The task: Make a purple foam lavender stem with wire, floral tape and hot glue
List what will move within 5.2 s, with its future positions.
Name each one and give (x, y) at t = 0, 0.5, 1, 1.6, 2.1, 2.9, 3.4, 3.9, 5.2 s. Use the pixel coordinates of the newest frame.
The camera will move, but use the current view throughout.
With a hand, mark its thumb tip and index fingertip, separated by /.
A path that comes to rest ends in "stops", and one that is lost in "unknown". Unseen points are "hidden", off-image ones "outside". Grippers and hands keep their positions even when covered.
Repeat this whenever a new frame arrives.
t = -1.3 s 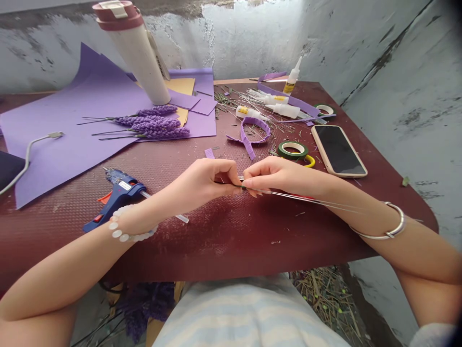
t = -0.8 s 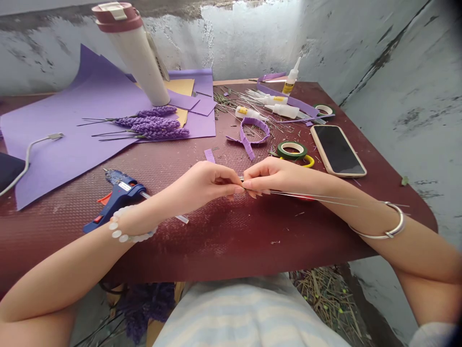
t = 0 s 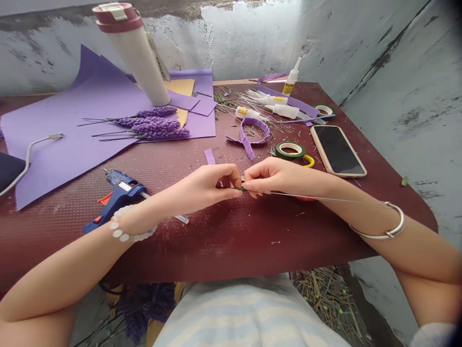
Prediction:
thin metal wire stem: (300, 196) (299, 195) (298, 198) (297, 194) (296, 197) (294, 198) (293, 194) (292, 197) (287, 191)
left hand: (243, 192)/(240, 192) (244, 190)/(239, 195) (240, 193)/(235, 192) (244, 188)/(241, 194) (239, 191)/(237, 194) (246, 188)/(240, 201) (247, 190)/(239, 198) stops

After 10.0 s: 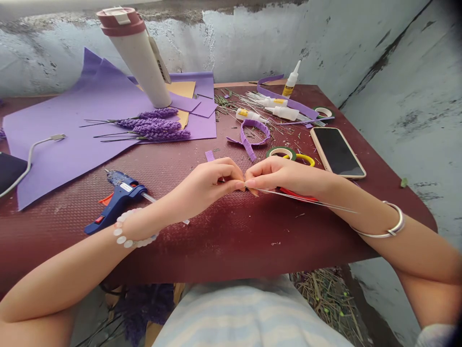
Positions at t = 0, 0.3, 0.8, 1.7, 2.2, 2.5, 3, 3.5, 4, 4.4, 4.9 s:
thin metal wire stem: (284, 195) (281, 193) (283, 194) (280, 193) (278, 191) (279, 192) (278, 192) (277, 194) (275, 191) (273, 186) (273, 186)
left hand: (244, 183)/(245, 191) (245, 185)/(242, 191) (244, 188)/(244, 190) (248, 191)/(246, 195) (244, 187)/(243, 194) (246, 190)/(247, 194) (244, 191)/(244, 194) (242, 192)/(237, 194) (245, 195)/(243, 189) (246, 185)/(244, 193) (246, 189)/(243, 194)

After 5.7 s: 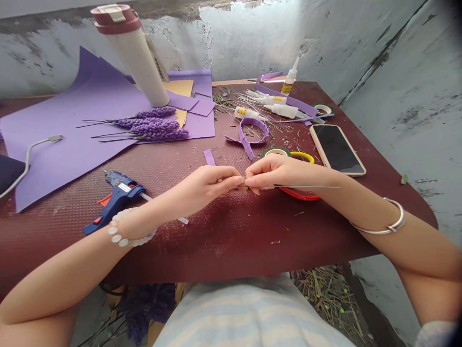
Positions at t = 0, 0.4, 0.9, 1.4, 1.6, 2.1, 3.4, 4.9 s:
thin metal wire stem: (271, 185) (271, 184) (269, 191) (268, 186) (268, 186) (267, 185) (263, 185) (260, 189)

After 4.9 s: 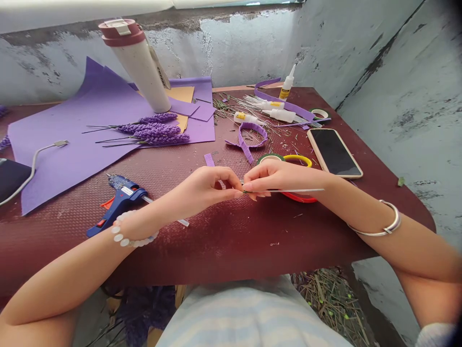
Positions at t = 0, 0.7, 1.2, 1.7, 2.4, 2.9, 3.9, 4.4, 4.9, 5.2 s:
thin metal wire stem: (258, 191) (257, 189) (255, 194) (254, 190) (252, 191) (250, 188) (249, 189) (248, 189) stops
green floral tape roll: (270, 162) (269, 162) (268, 162) (267, 162) (266, 162) (265, 163) (263, 165) stops
left hand: (244, 193)/(242, 196) (244, 189)/(243, 196) (243, 192)/(235, 196) (243, 188)/(241, 196) (241, 193)/(238, 192) (241, 189)/(242, 193) (243, 189)/(244, 192) (243, 190)/(243, 195) (241, 181)/(239, 190) (243, 187)/(241, 193)

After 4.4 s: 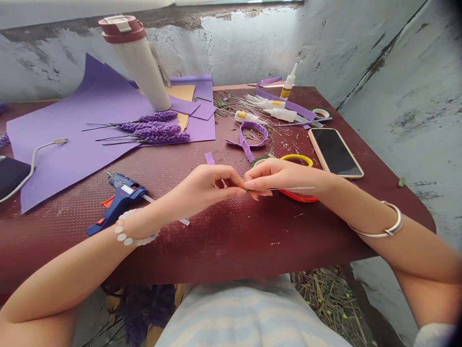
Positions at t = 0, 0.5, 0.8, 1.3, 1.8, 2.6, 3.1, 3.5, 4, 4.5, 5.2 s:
thin metal wire stem: (249, 189) (247, 186) (246, 186) (245, 186) (243, 187) (242, 184) (240, 185) (239, 185) stops
green floral tape roll: (263, 164) (262, 165) (261, 165) (261, 167) (260, 166) (260, 168) (260, 168) (259, 169) (259, 170) (257, 172) (256, 174)
left hand: (244, 190)/(244, 194) (242, 181)/(240, 190) (244, 187)/(241, 193) (245, 183)/(243, 191) (243, 188)/(242, 190) (243, 186)/(242, 190) (241, 185)/(242, 188) (240, 186)/(240, 188) (239, 185)/(241, 185) (240, 186)/(241, 189) (241, 186)/(240, 190)

